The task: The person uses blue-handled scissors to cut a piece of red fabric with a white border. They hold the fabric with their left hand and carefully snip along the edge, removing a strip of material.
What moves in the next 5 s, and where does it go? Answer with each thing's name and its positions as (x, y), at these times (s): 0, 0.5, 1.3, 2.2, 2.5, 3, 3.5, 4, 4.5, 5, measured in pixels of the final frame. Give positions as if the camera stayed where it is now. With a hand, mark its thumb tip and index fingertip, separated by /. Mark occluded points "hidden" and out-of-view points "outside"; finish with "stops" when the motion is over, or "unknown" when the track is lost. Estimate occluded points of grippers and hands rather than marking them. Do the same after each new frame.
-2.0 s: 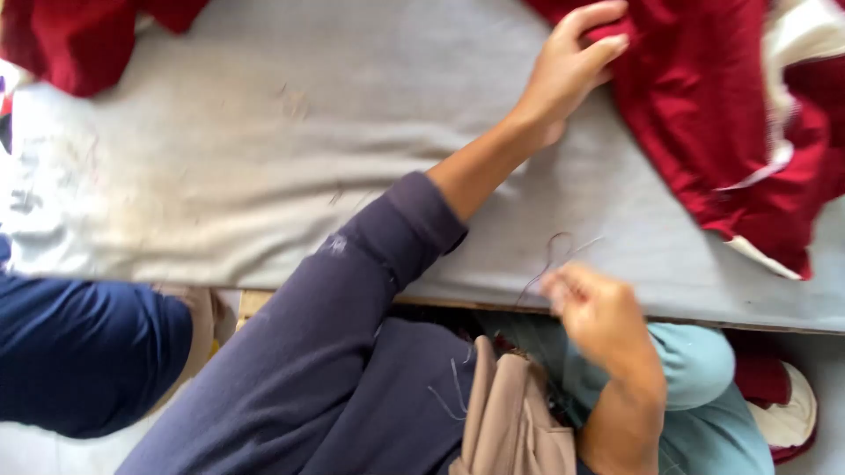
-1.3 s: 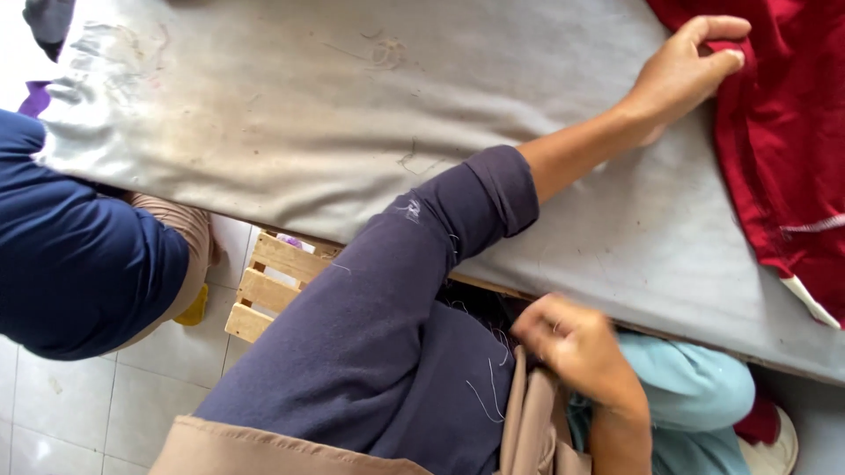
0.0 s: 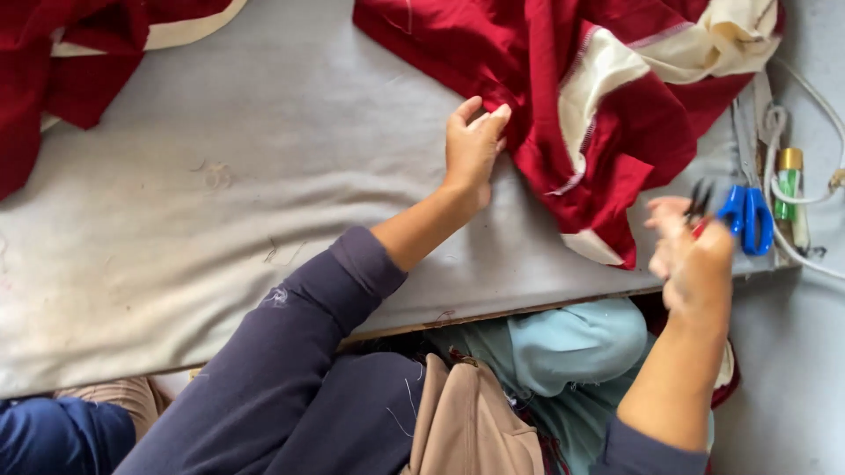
red garment with cream panels: (581, 92) (579, 81) (564, 107) (594, 68) (587, 65) (580, 50) (575, 60) (587, 58) (587, 52) (590, 50)
blue-handled scissors: (745, 195) (745, 195) (745, 195) (736, 219) (750, 293) (629, 298) (628, 289) (637, 289) (626, 275) (628, 275)
green and red thread snips: (696, 214) (686, 188) stops
left hand: (504, 108)/(480, 101) (522, 122)/(522, 126) (469, 99)/(473, 97) (520, 59)/(543, 84) (579, 181)/(570, 191) (581, 165)/(585, 175) (586, 193)/(607, 183) (594, 217)/(630, 187) (584, 212)/(610, 176) (582, 191)/(597, 161)
right hand: (659, 208)/(656, 208) (575, 185)/(566, 179) (577, 205)/(563, 217) (725, 251)/(738, 244) (727, 337)/(707, 312) (586, 343)/(619, 333) (590, 332)/(644, 327) (616, 332)/(657, 335) (589, 317)/(640, 315) (599, 317)/(642, 327)

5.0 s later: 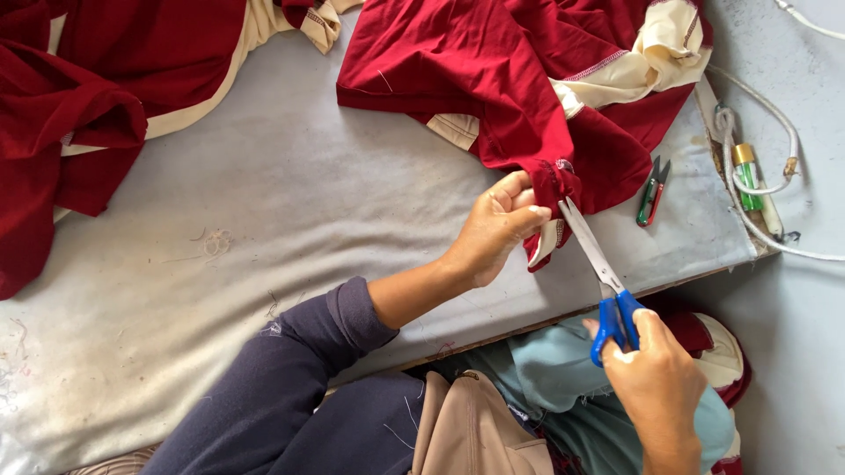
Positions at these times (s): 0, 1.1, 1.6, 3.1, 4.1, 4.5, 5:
blue-handled scissors: (611, 284) (604, 271) (599, 266) (604, 268) (597, 258) (589, 246) (588, 247)
left hand: (547, 213)/(556, 185) (545, 217)/(556, 180) (549, 223)/(563, 187) (547, 219)/(563, 177) (545, 208)/(555, 164) (546, 217)/(559, 167) (545, 200)/(551, 161)
right hand: (591, 328)/(633, 332) (588, 310)/(626, 327) (567, 312)/(620, 317) (578, 310)/(624, 322) (580, 294)/(623, 318) (565, 286)/(616, 303) (564, 290)/(615, 301)

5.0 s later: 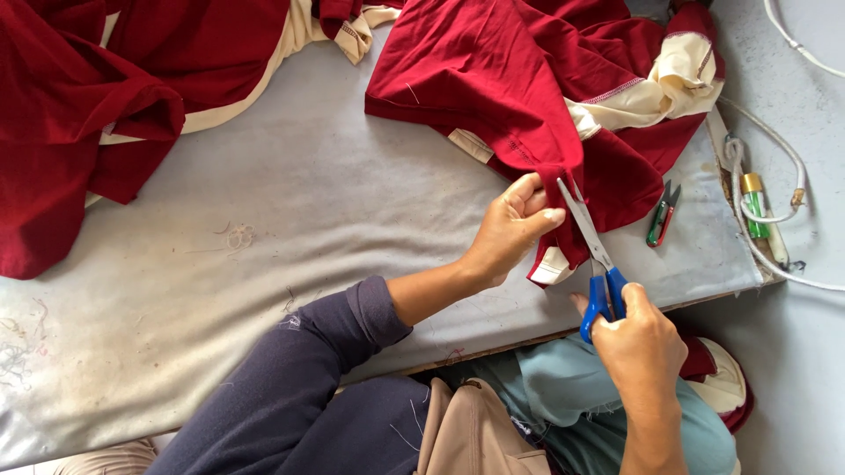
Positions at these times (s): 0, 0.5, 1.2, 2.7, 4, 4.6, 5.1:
blue-handled scissors: (602, 261) (607, 263) (607, 262) (602, 250) (601, 243) (602, 242) (613, 251)
left hand: (563, 213)/(570, 176) (561, 220)/(572, 178) (557, 210)/(566, 167) (560, 219)/(535, 213) (552, 210)/(549, 194) (555, 218)/(535, 210) (551, 217)/(534, 210)
right hand: (574, 304)/(624, 317) (587, 298)/(630, 317) (589, 295)/(632, 319) (591, 292)/(631, 303) (616, 283)/(632, 295) (605, 270)/(629, 296) (611, 284)/(634, 301)

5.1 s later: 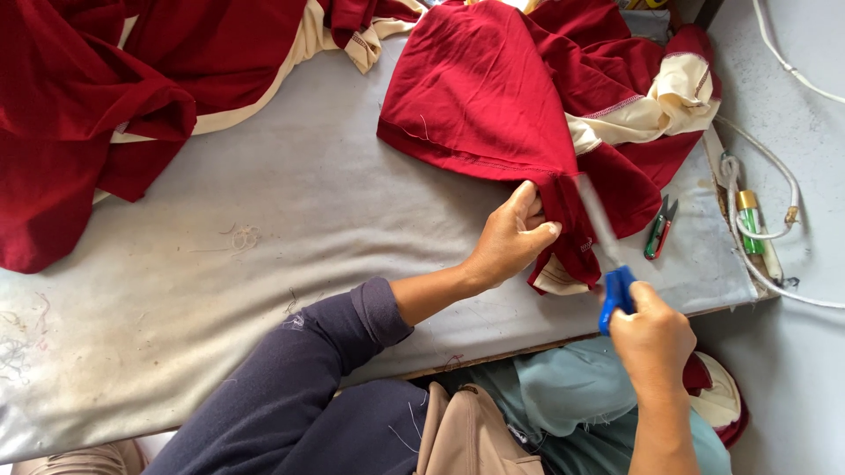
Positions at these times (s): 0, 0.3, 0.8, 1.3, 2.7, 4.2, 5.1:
red garment with cream panels: (548, 119) (547, 120) (544, 120) (608, 195) (590, 213) (578, 168) (589, 175)
blue-handled scissors: (613, 261) (685, 248) (689, 235) hidden (699, 261) (552, 308) (562, 329)
left hand: (554, 226)/(537, 219) (547, 226)/(552, 203) (571, 229)/(569, 209) (467, 118)/(479, 125) (516, 150)/(500, 142) (532, 160)/(509, 179) (553, 192)/(563, 168)
right hand: (610, 295)/(632, 312) (668, 277)/(669, 283) (546, 259)/(596, 209) (757, 352)/(763, 307) (692, 293)/(710, 290) (521, 348)/(546, 360) (539, 380)/(551, 367)

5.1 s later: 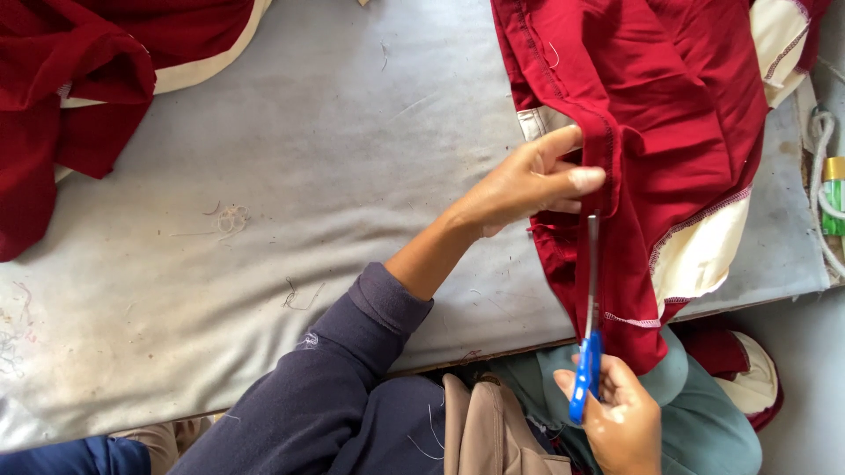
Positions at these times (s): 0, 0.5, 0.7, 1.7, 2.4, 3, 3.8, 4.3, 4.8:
blue-handled scissors: (590, 330) (605, 333) (613, 332) (591, 321) (617, 325) (623, 321) stops
left hand: (597, 177)/(611, 137) (603, 185)/(557, 178) (605, 214)/(583, 198) (548, 177)/(513, 186) (601, 173)/(575, 194) (599, 181)/(613, 178) (598, 186)/(603, 194) (596, 180)/(593, 186) (595, 180)/(604, 179)
right hand: (559, 379)/(573, 364) (570, 384)/(584, 366) (579, 377)/(578, 366) (558, 375)/(562, 361) (572, 359)/(600, 359) (584, 354)/(621, 362) (582, 351)/(626, 355) (597, 358)/(635, 359) (599, 358)/(634, 358)

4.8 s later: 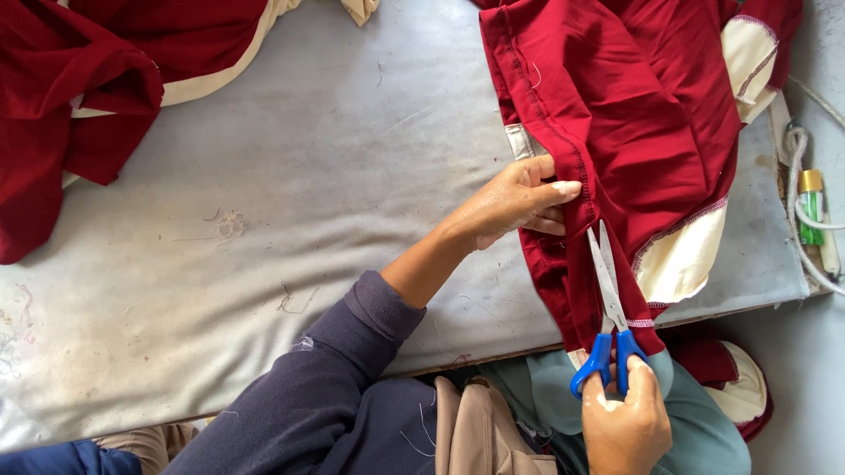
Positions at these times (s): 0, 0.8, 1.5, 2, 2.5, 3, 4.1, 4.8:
blue-handled scissors: (614, 321) (608, 306) (618, 320) (618, 305) (618, 302) (620, 297) (619, 293) (615, 281)
left hand: (580, 185)/(590, 185) (585, 197)/(599, 194) (588, 199)/(602, 192) (583, 215)/(601, 196) (581, 215)/(600, 196) (583, 220)/(579, 208) (584, 205)/(596, 179) (577, 211)/(597, 182)
right hand: (590, 362)/(624, 361) (573, 341)/(611, 347) (564, 354)/(612, 355) (583, 344)/(627, 345) (580, 348)/(627, 352) (585, 342)/(630, 360) (591, 336)/(628, 360) (580, 319)/(618, 345)

